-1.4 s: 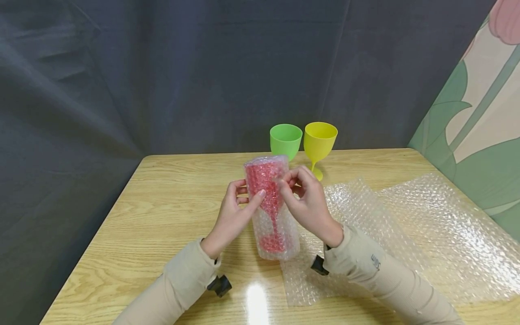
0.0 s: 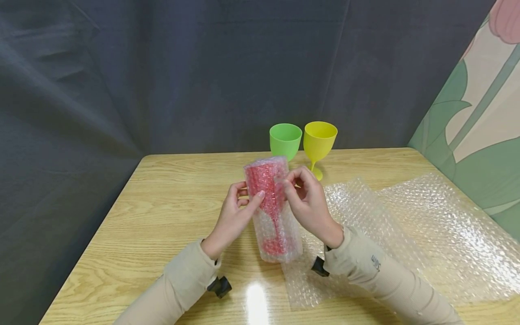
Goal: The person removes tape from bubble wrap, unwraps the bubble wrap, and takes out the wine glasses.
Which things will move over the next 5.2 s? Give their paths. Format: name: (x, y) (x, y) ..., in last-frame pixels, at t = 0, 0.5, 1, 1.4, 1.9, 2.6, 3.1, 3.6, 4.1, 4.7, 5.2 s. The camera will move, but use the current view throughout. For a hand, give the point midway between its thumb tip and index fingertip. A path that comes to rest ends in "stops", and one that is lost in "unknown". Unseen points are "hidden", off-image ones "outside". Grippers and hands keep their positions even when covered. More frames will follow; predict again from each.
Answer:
red plastic wine glass: (271, 202) (271, 202) (270, 205) (267, 205) (266, 212) stops
clear bubble wrap sheet: (273, 211) (273, 211) (273, 214) (271, 214) (269, 220) (271, 222) stops
left hand: (263, 188) (262, 187) (266, 189) (264, 188) (262, 192) (260, 192) (263, 193) (276, 195) stops
right hand: (290, 185) (293, 183) (295, 183) (290, 182) (271, 188) (276, 186) (279, 185) (278, 187) (278, 186) (280, 186) (283, 188)

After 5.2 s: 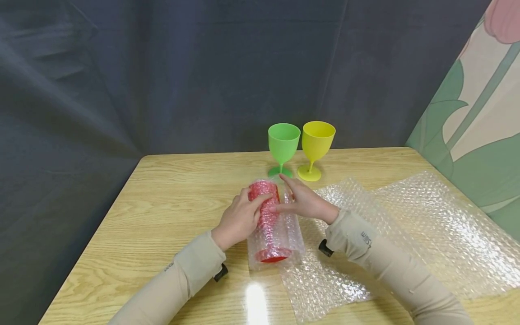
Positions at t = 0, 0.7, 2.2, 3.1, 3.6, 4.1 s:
right hand: (282, 190) (282, 191) (283, 193) (288, 195) (293, 192) (296, 197)

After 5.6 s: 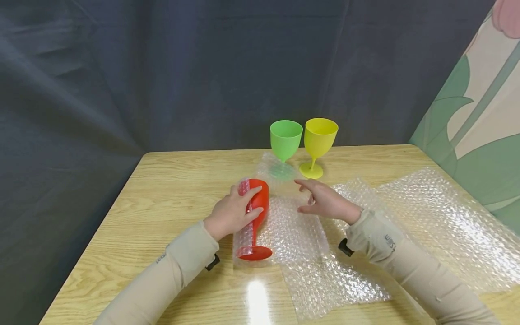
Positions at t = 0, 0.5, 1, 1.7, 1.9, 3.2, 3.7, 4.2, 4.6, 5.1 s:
red plastic wine glass: (255, 217) (253, 215) (257, 216) (258, 215) (258, 215) (251, 215) (250, 214) (245, 215) (246, 214) (241, 214)
left hand: (267, 199) (266, 199) (268, 199) (270, 200) (270, 200) (263, 199) (263, 200) (259, 200) (259, 199) (252, 199)
right hand: (303, 195) (302, 194) (311, 189) (313, 196) (312, 197) (317, 203) stops

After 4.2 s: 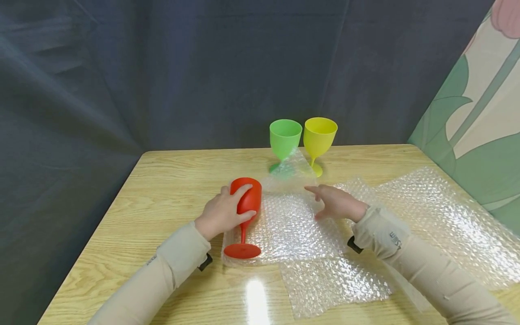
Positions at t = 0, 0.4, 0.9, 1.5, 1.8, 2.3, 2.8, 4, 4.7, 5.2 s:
red plastic wine glass: (245, 214) (245, 214) (241, 213) (239, 213) (238, 213) (237, 212) (234, 212) (229, 212) (229, 212) (234, 212)
clear bubble wrap sheet: (284, 218) (284, 217) (281, 218) (280, 217) (279, 217) (279, 217) (277, 217) (275, 217) stops
left hand: (258, 199) (259, 198) (252, 198) (252, 198) (249, 197) (248, 196) (241, 193) (231, 193) (229, 193) (224, 203)

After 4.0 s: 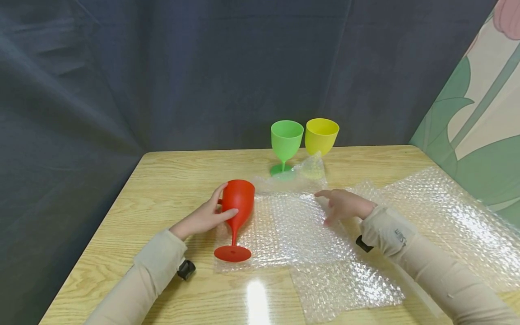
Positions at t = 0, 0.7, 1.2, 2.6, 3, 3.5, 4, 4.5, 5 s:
red plastic wine glass: (236, 216) (237, 216) (241, 216) (243, 217) (243, 218) (243, 218) (247, 212) (261, 197) (282, 185)
left hand: (238, 197) (236, 196) (230, 207) stops
right hand: (326, 209) (325, 210) (326, 207) (253, 239) (249, 236) (247, 234) (252, 229) (263, 213) (278, 198)

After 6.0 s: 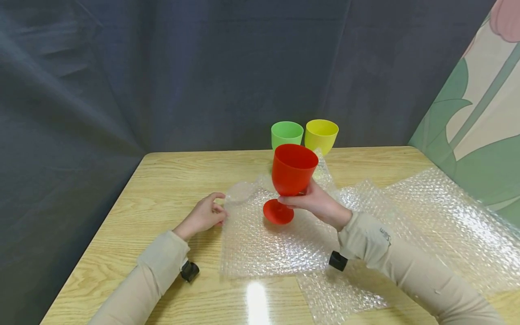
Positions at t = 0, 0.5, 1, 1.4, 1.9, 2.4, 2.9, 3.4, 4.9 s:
red plastic wine glass: (290, 182) (288, 180) (288, 177) (288, 174) (286, 171) (284, 167) (283, 166) (283, 164) (280, 159)
right hand: (286, 187) (285, 186) (284, 183) (284, 181) (283, 176) (282, 171) (281, 168) (281, 167) (278, 160)

